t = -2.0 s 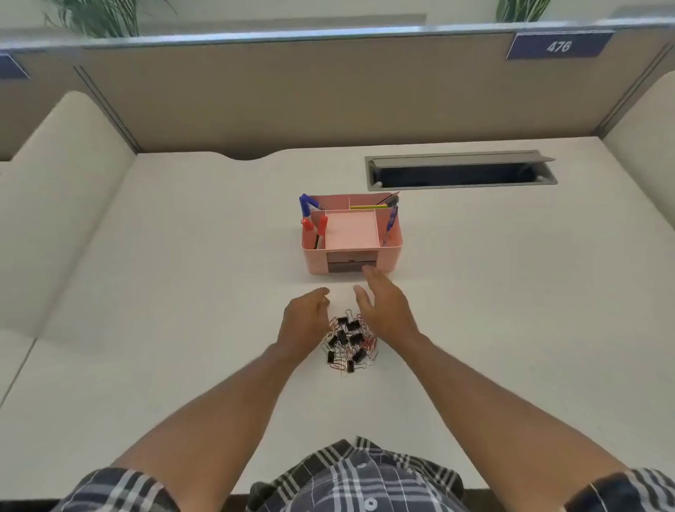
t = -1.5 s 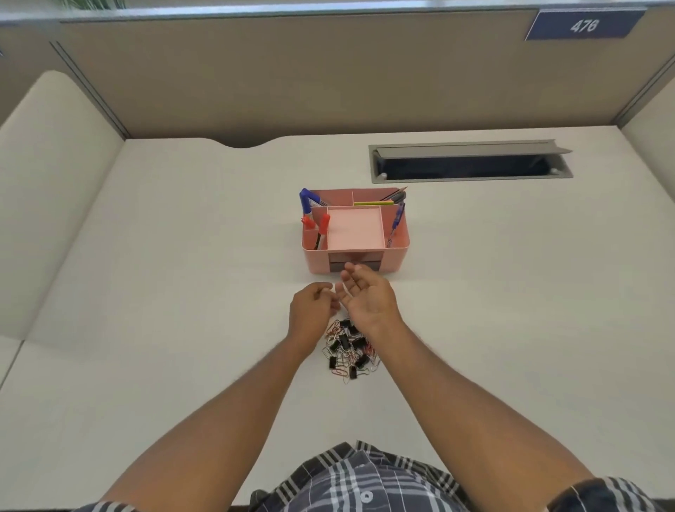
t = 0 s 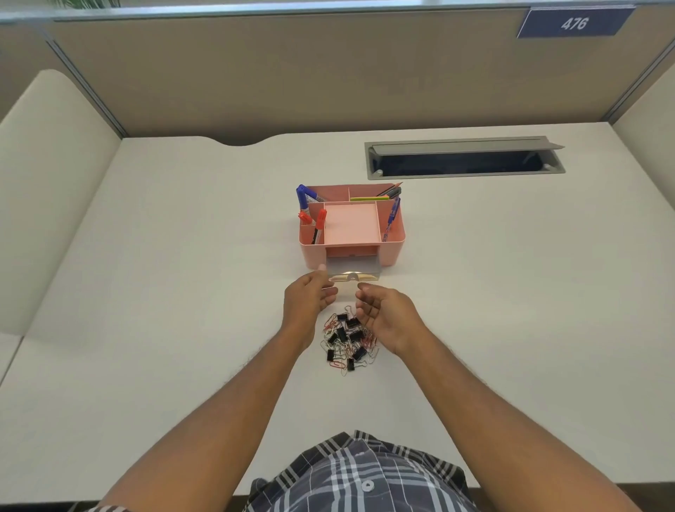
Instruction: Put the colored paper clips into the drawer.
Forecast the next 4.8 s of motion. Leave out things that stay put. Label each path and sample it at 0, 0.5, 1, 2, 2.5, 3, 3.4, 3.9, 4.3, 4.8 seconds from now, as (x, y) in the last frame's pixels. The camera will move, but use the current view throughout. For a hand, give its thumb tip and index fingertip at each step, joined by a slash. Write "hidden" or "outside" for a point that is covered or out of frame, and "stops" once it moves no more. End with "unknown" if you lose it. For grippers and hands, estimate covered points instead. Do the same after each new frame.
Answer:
left hand: (322, 269)/(330, 277) (332, 316)/(335, 302) (336, 316)/(340, 312) (355, 321)/(356, 311) (357, 317)/(352, 317) (348, 310)/(350, 314) (341, 271)/(345, 269) (340, 260)/(347, 258) (362, 326)/(365, 309) (353, 315)/(356, 312)
right hand: (361, 291)/(356, 288) (384, 318)/(379, 311) (375, 329)/(365, 321) (373, 316)/(372, 317) (368, 319)/(368, 322) (370, 312)/(370, 319) (366, 268)/(362, 269) (376, 256)/(367, 260) (381, 332)/(382, 321) (380, 316)/(376, 318)

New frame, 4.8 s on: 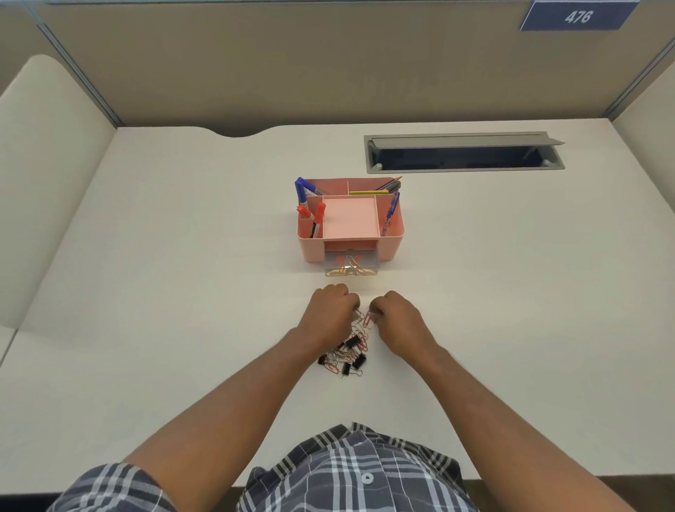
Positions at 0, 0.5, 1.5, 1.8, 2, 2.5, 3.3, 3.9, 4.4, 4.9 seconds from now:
bunch of colored paper clips: hidden hidden (367, 324) (367, 324) (367, 324) (367, 324) (359, 314) (364, 274) (355, 255) hidden
red paper clip: hidden hidden (354, 307) (354, 307) (354, 307) (354, 307) (350, 294) (348, 285) hidden hidden
left hand: (351, 310)/(353, 307) (347, 313)/(349, 311) (344, 305)/(347, 307) (342, 292)/(343, 295) (339, 264)/(342, 265) (335, 253)/(343, 250) (350, 309)/(346, 309) (346, 292)/(347, 292) (337, 252)/(344, 248) (319, 316)/(323, 311)
right hand: (378, 311)/(373, 313) (365, 317)/(367, 315) (377, 309)/(368, 309) (371, 295)/(366, 296) (365, 258)/(360, 258) (372, 245)/(360, 238) (371, 318)/(367, 318) (370, 280)/(368, 276) (367, 249)/(348, 239) (373, 317)/(376, 324)

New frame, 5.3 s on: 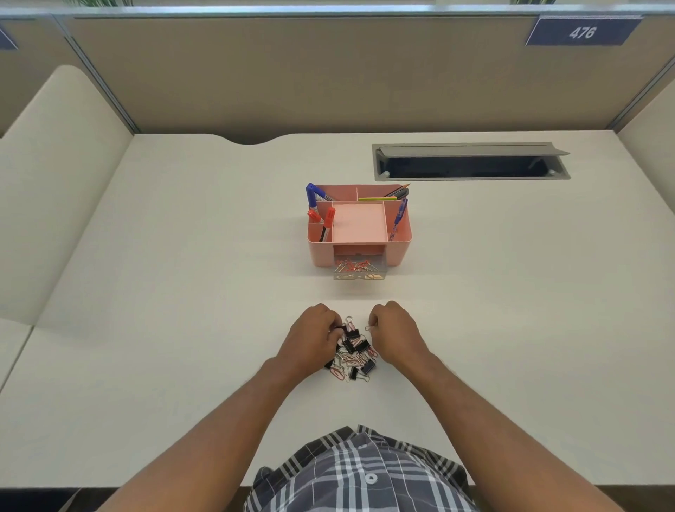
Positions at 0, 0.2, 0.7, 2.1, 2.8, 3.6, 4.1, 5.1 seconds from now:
black binder clip: (340, 326) (344, 327) (346, 327) (334, 308) stops
black binder clip: (352, 334) (352, 334) (358, 331) hidden (370, 313) stops
black binder clip: (362, 345) (362, 345) (362, 345) (362, 345) (362, 345) (362, 345) (362, 345) (390, 321)
left hand: (340, 327)/(339, 326) (338, 321)/(342, 315) (340, 331)/(342, 323) (334, 323)/(334, 327) (329, 319)/(331, 327) (346, 261)/(348, 264) (340, 258)/(348, 255) (348, 338)/(346, 338)
right hand: (380, 329)/(372, 326) (379, 321)/(370, 314) (364, 330)/(362, 327) (350, 324)/(354, 325) (367, 329)/(360, 330) (377, 260)/(373, 261) (375, 254)/(368, 257) (387, 325)/(380, 322)

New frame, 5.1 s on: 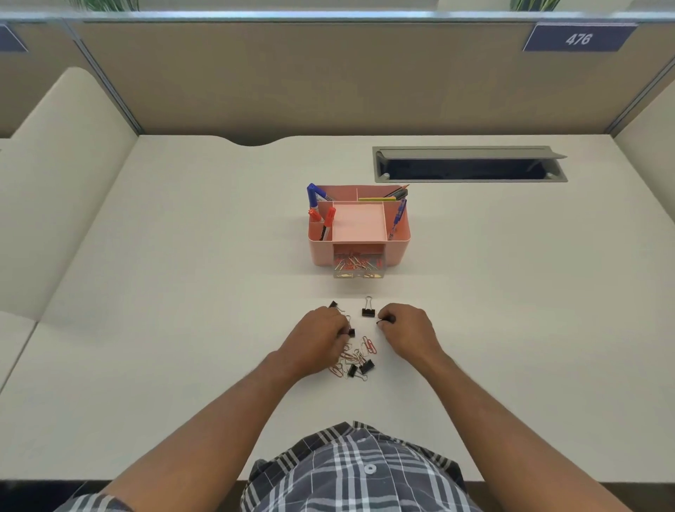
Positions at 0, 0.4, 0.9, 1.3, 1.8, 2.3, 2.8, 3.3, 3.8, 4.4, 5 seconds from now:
black binder clip: (332, 346) (332, 346) (332, 346) (332, 346) (332, 346) (332, 346) (332, 346) (332, 346) (345, 341) (359, 326) hidden
left hand: (347, 335)/(345, 335) (342, 329)/(350, 319) (339, 325)/(342, 318) (331, 327)/(337, 325) (345, 342)/(336, 331) (341, 335)/(339, 341) (337, 334)/(341, 336) (319, 344)/(329, 330) (324, 336)/(333, 328) (327, 329)/(331, 329) (323, 348)/(326, 338)
right hand: (386, 323)/(378, 320) (382, 319)/(380, 319) (373, 342)/(368, 343) (372, 343)/(367, 346) (372, 339)/(370, 348) (370, 329)/(366, 334) (365, 249)/(363, 247) (347, 337)/(347, 335) (359, 337)/(357, 345) (368, 328)/(360, 322) (353, 345)/(360, 350)

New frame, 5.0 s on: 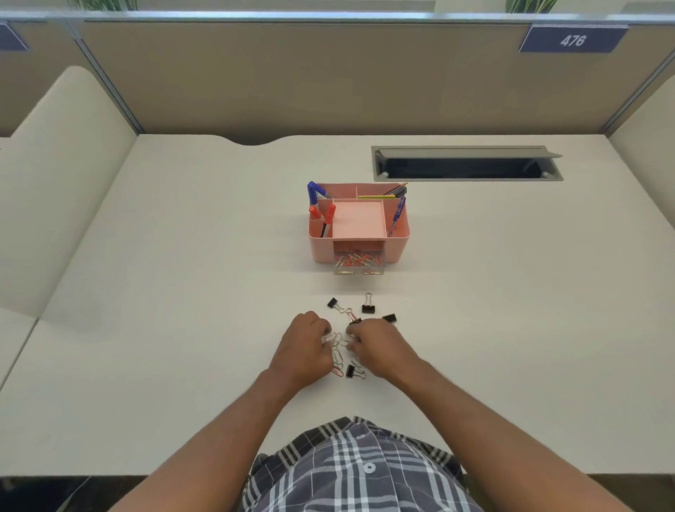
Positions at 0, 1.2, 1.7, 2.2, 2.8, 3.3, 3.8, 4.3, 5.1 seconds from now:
black binder clip: (375, 355) (375, 355) (375, 355) (375, 355) hidden hidden (391, 333) stops
left hand: (324, 344)/(326, 334) (327, 298)/(334, 303) (342, 242)/(347, 244) (335, 248)/(349, 248) (340, 349)/(340, 335) (334, 328)/(338, 327) (335, 334)/(338, 316) (338, 330)/(337, 329) (336, 309)/(337, 312)
right hand: (353, 341)/(360, 346) (369, 288)/(367, 293) (372, 244)/(371, 247) (380, 246)/(368, 246) (364, 357)/(364, 340) (363, 338)/(368, 348) (384, 321)/(377, 318) (359, 342)/(359, 344) (370, 296)/(366, 296)

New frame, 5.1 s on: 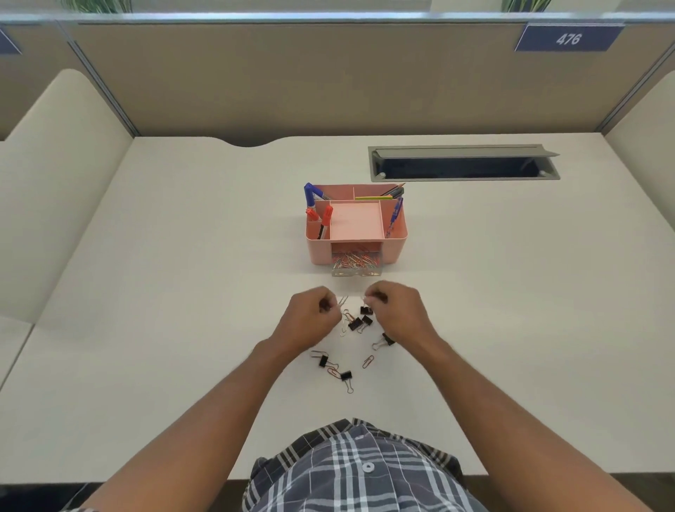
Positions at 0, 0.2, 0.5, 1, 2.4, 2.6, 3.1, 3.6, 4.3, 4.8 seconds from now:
black binder clip: (354, 324) (354, 324) (354, 324) (354, 325) (317, 313) (313, 317) hidden hidden hidden (314, 316)
black binder clip: (367, 321) (367, 321) (367, 321) (365, 323) (379, 322) (380, 324) hidden hidden (382, 329) (382, 329)
red paper clip: hidden (349, 321) (349, 321) (349, 321) (349, 321) (349, 321) (347, 326) (358, 309) hidden hidden
left hand: (335, 311)/(335, 315) (343, 266)/(342, 270) (351, 253)/(347, 253) (343, 325)/(352, 307) (322, 321)/(315, 314) (316, 326)/(310, 313) (338, 338)/(337, 331) (337, 328)/(338, 330) (347, 289)/(351, 288) (312, 367)/(327, 357)
right hand: (368, 298)/(364, 298) (375, 258)/(367, 259) (373, 249)/(361, 247) (375, 329)/(363, 322) (394, 324)/(377, 315) (395, 330)/(379, 321) (359, 325)/(358, 328) (367, 310)/(364, 315) (381, 282)/(372, 283) (368, 354)/(360, 349)

